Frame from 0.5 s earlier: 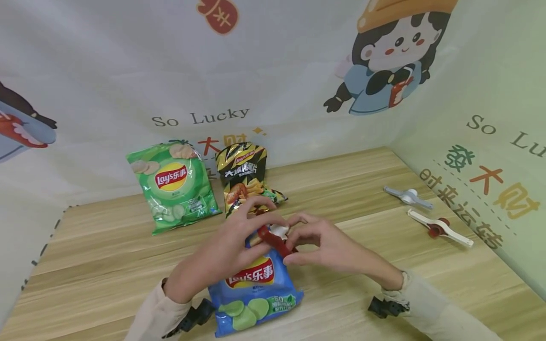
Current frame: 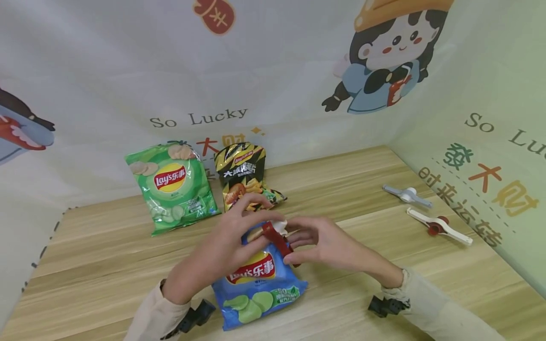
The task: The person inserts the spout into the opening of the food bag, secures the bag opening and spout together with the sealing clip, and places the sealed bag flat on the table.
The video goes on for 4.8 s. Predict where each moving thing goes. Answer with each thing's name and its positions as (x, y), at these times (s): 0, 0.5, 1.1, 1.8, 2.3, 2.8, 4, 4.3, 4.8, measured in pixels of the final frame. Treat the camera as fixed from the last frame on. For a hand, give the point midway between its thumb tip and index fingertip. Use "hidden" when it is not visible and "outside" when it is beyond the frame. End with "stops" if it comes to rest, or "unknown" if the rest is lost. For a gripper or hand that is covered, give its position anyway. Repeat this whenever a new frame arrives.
blue Lay's chip bag: (256, 278) (255, 280) (254, 291) (260, 289) (263, 284) (264, 281) (266, 279) stops
dark red sealing clip: (279, 241) (279, 241) (276, 248) (276, 246) (275, 236) (275, 232) (284, 236) (284, 236) (279, 229)
white capped spout: (280, 226) (280, 227) (283, 242) (287, 238) (292, 237) (287, 233) (287, 231) stops
left hand: (273, 224) (273, 225) (278, 243) (273, 233) (272, 222) (267, 229) (270, 226) (272, 225) (270, 220)
right hand: (274, 235) (274, 237) (270, 244) (270, 240) (271, 235) (270, 226) (279, 225) (279, 222) (274, 226)

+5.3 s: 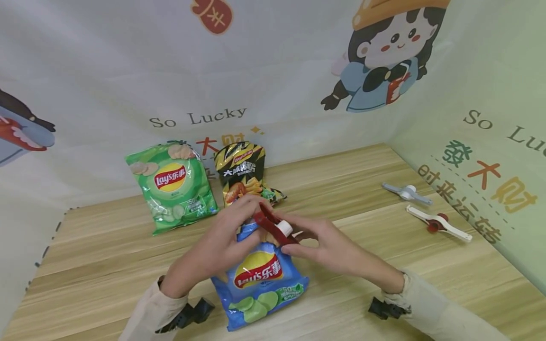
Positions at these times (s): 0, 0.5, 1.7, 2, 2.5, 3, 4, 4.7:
blue Lay's chip bag: (260, 278) (260, 274) (268, 269) (269, 271) (268, 277) (270, 278) (266, 270) (269, 260)
white capped spout: (284, 228) (283, 227) (287, 220) (287, 220) (291, 226) (293, 229) (289, 224) (292, 218)
left hand: (265, 219) (257, 221) (266, 216) (271, 220) (272, 228) (277, 231) (263, 207) (256, 204)
right hand: (271, 225) (270, 225) (277, 221) (276, 221) (285, 211) (287, 218) (273, 222) (275, 218)

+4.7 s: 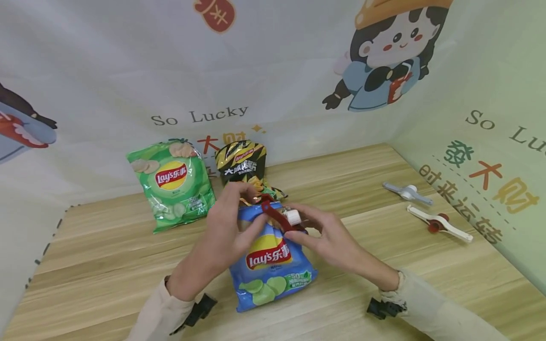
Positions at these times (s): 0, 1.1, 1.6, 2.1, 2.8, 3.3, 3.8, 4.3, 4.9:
blue Lay's chip bag: (270, 259) (268, 262) (268, 260) (268, 261) (272, 268) (275, 271) (275, 273) (273, 276) (272, 281)
white capped spout: (293, 217) (293, 219) (295, 219) (296, 220) (301, 227) (304, 227) (305, 232) (305, 235) hidden
left hand: (257, 203) (271, 209) (270, 211) (273, 212) (276, 216) (276, 216) (277, 223) (277, 228) (273, 233)
right hand: (276, 217) (283, 214) (285, 215) (287, 217) (278, 223) (278, 221) (278, 227) (278, 230) (276, 233)

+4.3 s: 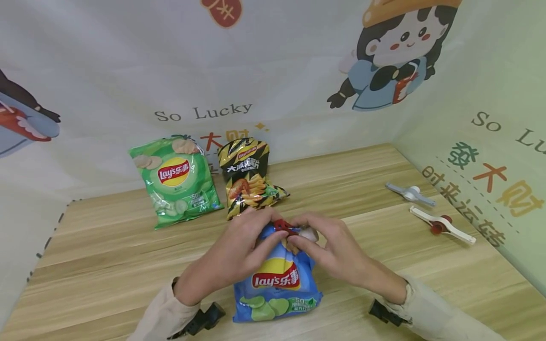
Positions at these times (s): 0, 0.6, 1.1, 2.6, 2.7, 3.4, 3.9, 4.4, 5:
blue Lay's chip bag: (276, 275) (275, 280) (270, 282) (261, 269) (260, 271) (262, 278) (264, 284) (266, 277) (268, 276)
dark red sealing clip: (286, 228) (285, 231) (282, 232) (267, 232) (267, 233) (273, 240) (274, 245) (275, 237) (278, 236)
white capped spout: (308, 235) hidden hidden (278, 227) (278, 229) (284, 236) (281, 235) (283, 228) (289, 228)
left hand: (280, 227) (277, 232) (273, 233) (243, 223) (241, 222) (242, 239) (241, 242) (243, 227) (257, 230)
right hand: (281, 229) (279, 232) (275, 235) (276, 240) (277, 242) (281, 241) (282, 245) (286, 243) (279, 230)

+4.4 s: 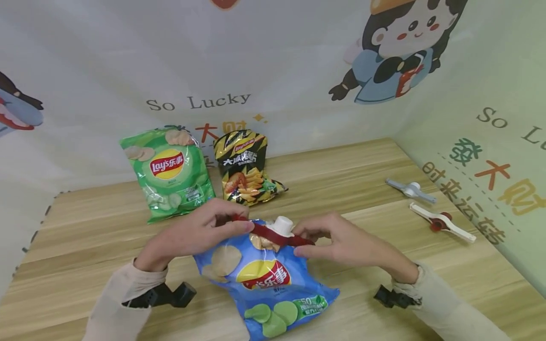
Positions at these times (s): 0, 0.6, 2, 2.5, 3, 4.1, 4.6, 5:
blue Lay's chip bag: (264, 277) (266, 276) (283, 274) (286, 276) (291, 283) (278, 265) (276, 247) (301, 224)
dark red sealing clip: (274, 236) (277, 234) (289, 220) (292, 220) (292, 225) (288, 223) (283, 211) (321, 190)
white capped spout: (282, 226) (288, 227) (309, 228) (312, 230) (318, 237) (305, 224) (297, 208) (334, 193)
left hand: (241, 225) (255, 228) (273, 225) (279, 225) (282, 223) (268, 211) (250, 189) (268, 210)
right hand: (285, 241) (278, 228) (278, 219) (279, 219) (280, 225) (279, 222) (296, 221) (324, 211)

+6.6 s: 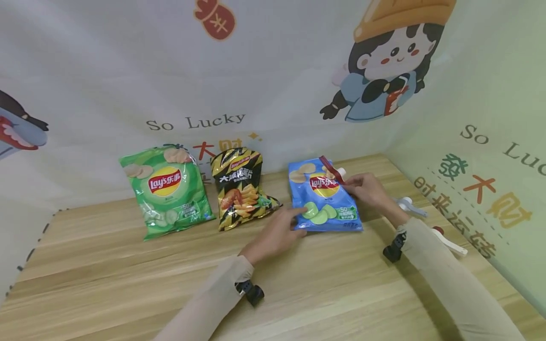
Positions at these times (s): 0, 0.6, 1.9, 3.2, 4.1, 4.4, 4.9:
black and yellow chip bag: (239, 188) (239, 188) (239, 188) (238, 191) (236, 202) (238, 218) (241, 244)
left hand: (299, 216) (307, 215) (217, 191) (223, 205) (222, 221) (224, 236) (226, 260)
right hand: (332, 185) (339, 183) (255, 186) (255, 197) (261, 210) (264, 224) (268, 250)

